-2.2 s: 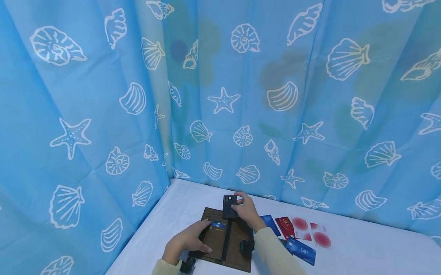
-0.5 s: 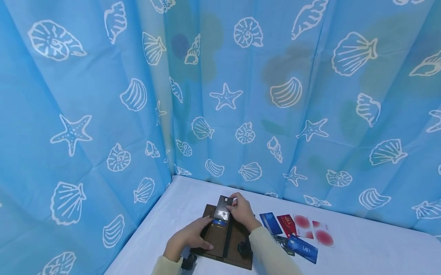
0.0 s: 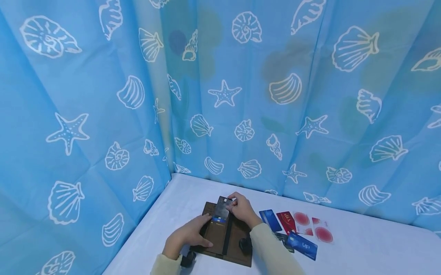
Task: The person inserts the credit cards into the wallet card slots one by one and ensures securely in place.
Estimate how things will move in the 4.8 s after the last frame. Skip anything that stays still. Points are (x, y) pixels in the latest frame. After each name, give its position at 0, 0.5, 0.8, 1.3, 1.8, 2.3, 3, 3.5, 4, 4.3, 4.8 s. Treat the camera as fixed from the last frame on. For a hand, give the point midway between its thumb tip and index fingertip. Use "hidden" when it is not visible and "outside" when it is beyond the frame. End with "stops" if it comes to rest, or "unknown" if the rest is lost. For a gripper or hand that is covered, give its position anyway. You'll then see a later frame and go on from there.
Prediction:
plain black chip card: (223, 207) (221, 211) (220, 212) (220, 211) (221, 211) (220, 213) stops
right hand: (231, 200) (229, 203) (228, 205) (227, 207) (227, 207) stops

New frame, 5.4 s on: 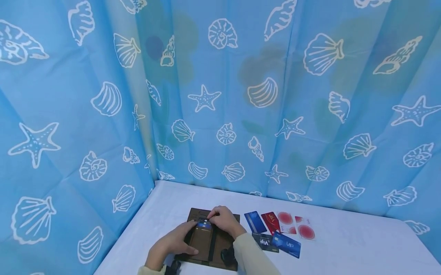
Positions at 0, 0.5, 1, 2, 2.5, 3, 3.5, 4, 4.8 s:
right hand: (213, 215) (212, 213) (225, 210) (258, 208) (274, 213) (283, 221) (287, 225) (286, 229) (284, 236)

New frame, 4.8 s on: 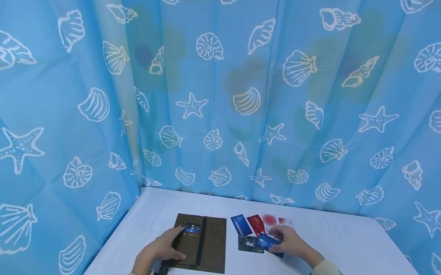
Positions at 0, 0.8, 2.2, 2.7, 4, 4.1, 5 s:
blue VIP card: (271, 244) (269, 246) (260, 231) (245, 222) (217, 205) (215, 204) (199, 208)
right hand: (269, 236) (269, 241) (258, 222) (248, 211) (221, 195) (219, 195) (205, 199)

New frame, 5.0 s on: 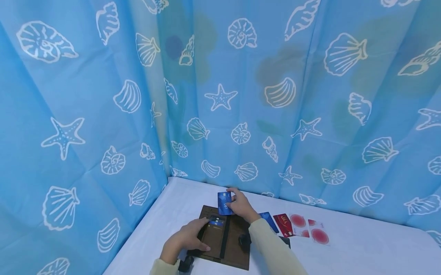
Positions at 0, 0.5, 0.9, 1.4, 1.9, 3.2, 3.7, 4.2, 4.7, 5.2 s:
blue VIP card: (225, 203) (221, 205) (220, 206) (220, 208) (220, 211) (219, 213) stops
right hand: (230, 194) (226, 196) (226, 199) (226, 202) (225, 207) (225, 208) (225, 210) (225, 211) (236, 210) (264, 213)

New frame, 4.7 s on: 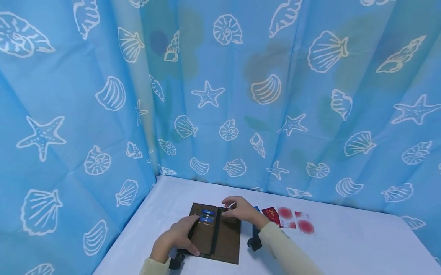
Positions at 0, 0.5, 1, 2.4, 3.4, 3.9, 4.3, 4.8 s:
black VIP card: (268, 237) (268, 237) (268, 237) (268, 237) (266, 239) (267, 241) (270, 247) (267, 242)
right hand: (226, 206) (253, 208) (274, 214) (276, 223) (261, 228) (260, 234) (263, 240) (259, 233)

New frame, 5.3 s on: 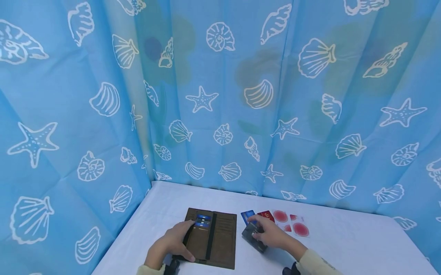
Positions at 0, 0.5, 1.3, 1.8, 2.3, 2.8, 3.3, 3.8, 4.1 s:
black VIP card: (255, 238) (248, 226) (233, 216) (225, 219) (224, 224) (224, 228) (223, 230) stops
right hand: (251, 224) (246, 213) (235, 203) (229, 208) (229, 215) (229, 222) (228, 225) (225, 232) (226, 229)

